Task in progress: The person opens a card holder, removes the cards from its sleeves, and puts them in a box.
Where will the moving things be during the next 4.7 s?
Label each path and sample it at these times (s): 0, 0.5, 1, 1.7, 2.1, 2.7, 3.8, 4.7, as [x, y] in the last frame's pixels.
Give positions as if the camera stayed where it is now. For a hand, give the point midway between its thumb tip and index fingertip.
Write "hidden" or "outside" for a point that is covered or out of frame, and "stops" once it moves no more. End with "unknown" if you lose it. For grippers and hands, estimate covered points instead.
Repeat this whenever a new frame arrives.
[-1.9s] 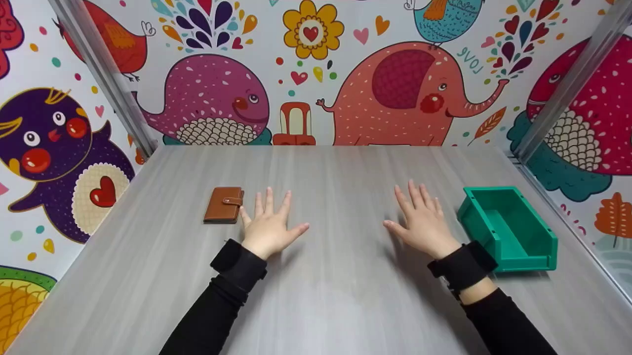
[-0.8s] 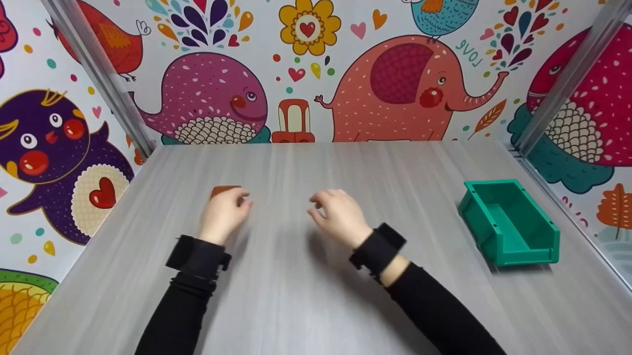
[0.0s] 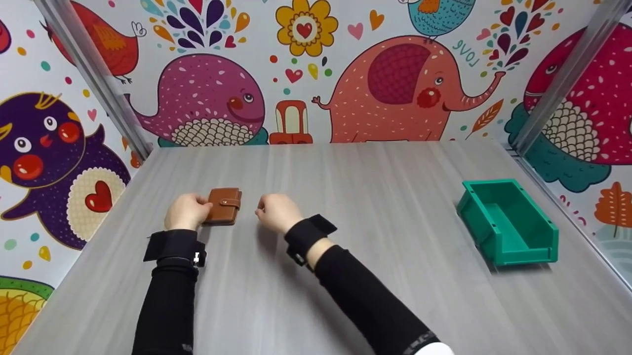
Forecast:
brown leather card holder: [222, 206] [222, 206] [224, 206] [223, 206] [232, 202] [289, 197] [347, 221] [347, 229]
left hand: [208, 207] [209, 211] [211, 219] [211, 218] [220, 214] [274, 213] [332, 234] [334, 239]
right hand: [258, 214] [247, 222] [241, 229] [239, 229] [249, 218] [305, 211] [362, 237] [362, 245]

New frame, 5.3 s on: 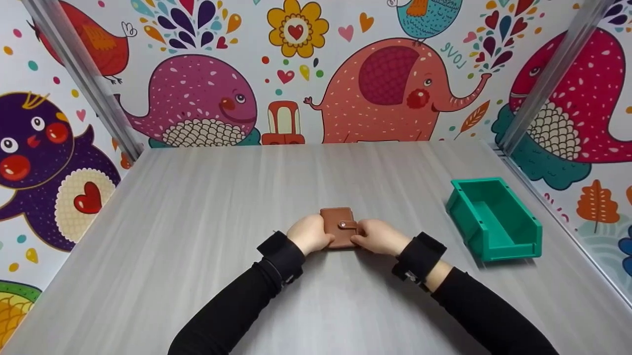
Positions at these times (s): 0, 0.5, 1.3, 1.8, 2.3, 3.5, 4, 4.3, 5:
right hand: [357, 243] [357, 234] [349, 229] [350, 230] [349, 227] [369, 223] [377, 228] stops

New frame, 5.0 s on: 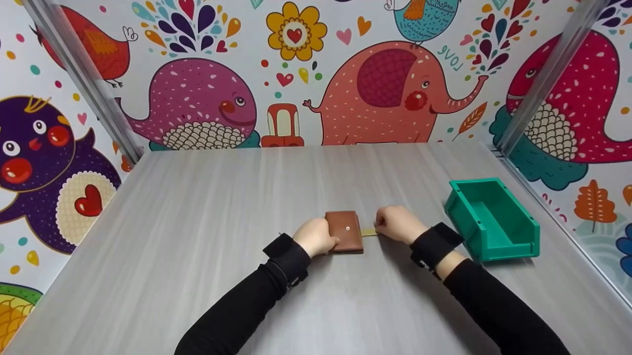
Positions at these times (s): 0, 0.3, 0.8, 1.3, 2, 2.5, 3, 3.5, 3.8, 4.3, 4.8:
left hand: [334, 245] [333, 243] [340, 236] [359, 248] [358, 244] [355, 239] [340, 232] [321, 236] [311, 238] [299, 245] [293, 249]

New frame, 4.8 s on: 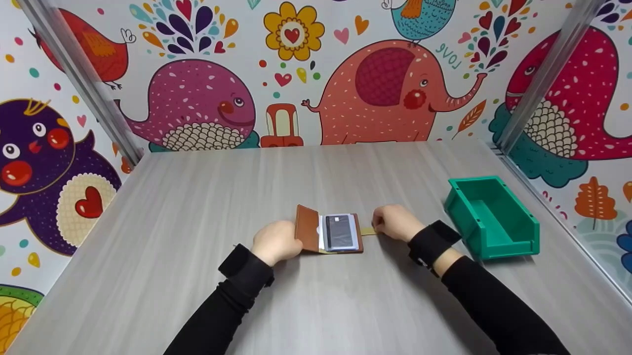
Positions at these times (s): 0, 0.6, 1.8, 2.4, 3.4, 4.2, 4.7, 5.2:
left hand: [292, 249] [289, 252] [291, 254] [291, 255] [290, 256] [291, 256] [293, 253] [314, 243]
right hand: [377, 232] [378, 232] [377, 232] [377, 232] [355, 229] [351, 232] stops

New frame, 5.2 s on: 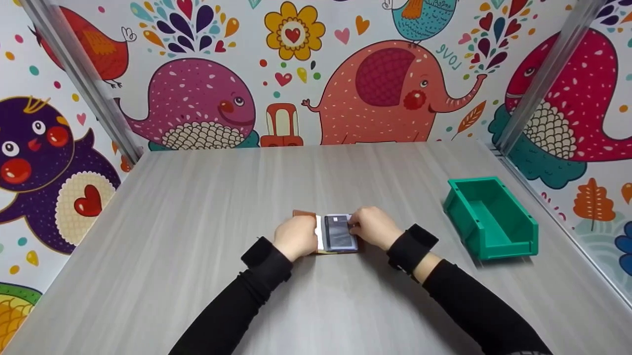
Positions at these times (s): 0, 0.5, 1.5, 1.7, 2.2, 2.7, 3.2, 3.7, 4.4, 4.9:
black chip card: [338, 232] [338, 232] [338, 232] [338, 232] [338, 232] [337, 232] [333, 231] [328, 231] [323, 231] [321, 230]
left hand: [313, 242] [321, 237] [322, 240] [324, 239] [325, 238] [325, 237] [321, 237] [314, 241] [310, 240] [306, 238]

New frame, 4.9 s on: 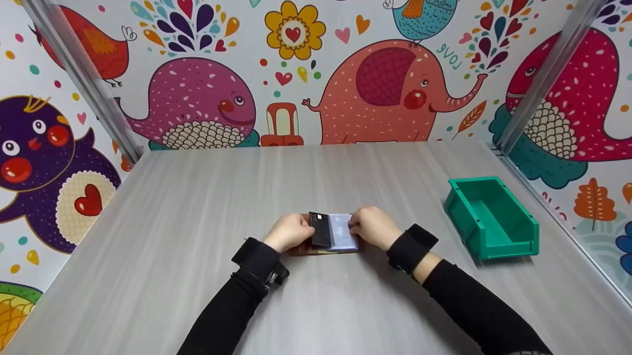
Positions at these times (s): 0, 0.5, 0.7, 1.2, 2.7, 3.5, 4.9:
black chip card: [321, 230] [320, 228] [320, 227] [319, 219] [324, 210] [329, 211] [338, 210]
left hand: [306, 237] [305, 236] [305, 235] [305, 229] [309, 221] [316, 223] [325, 224]
right hand: [350, 233] [350, 233] [350, 233] [350, 233] [363, 217] [351, 213] [351, 219]

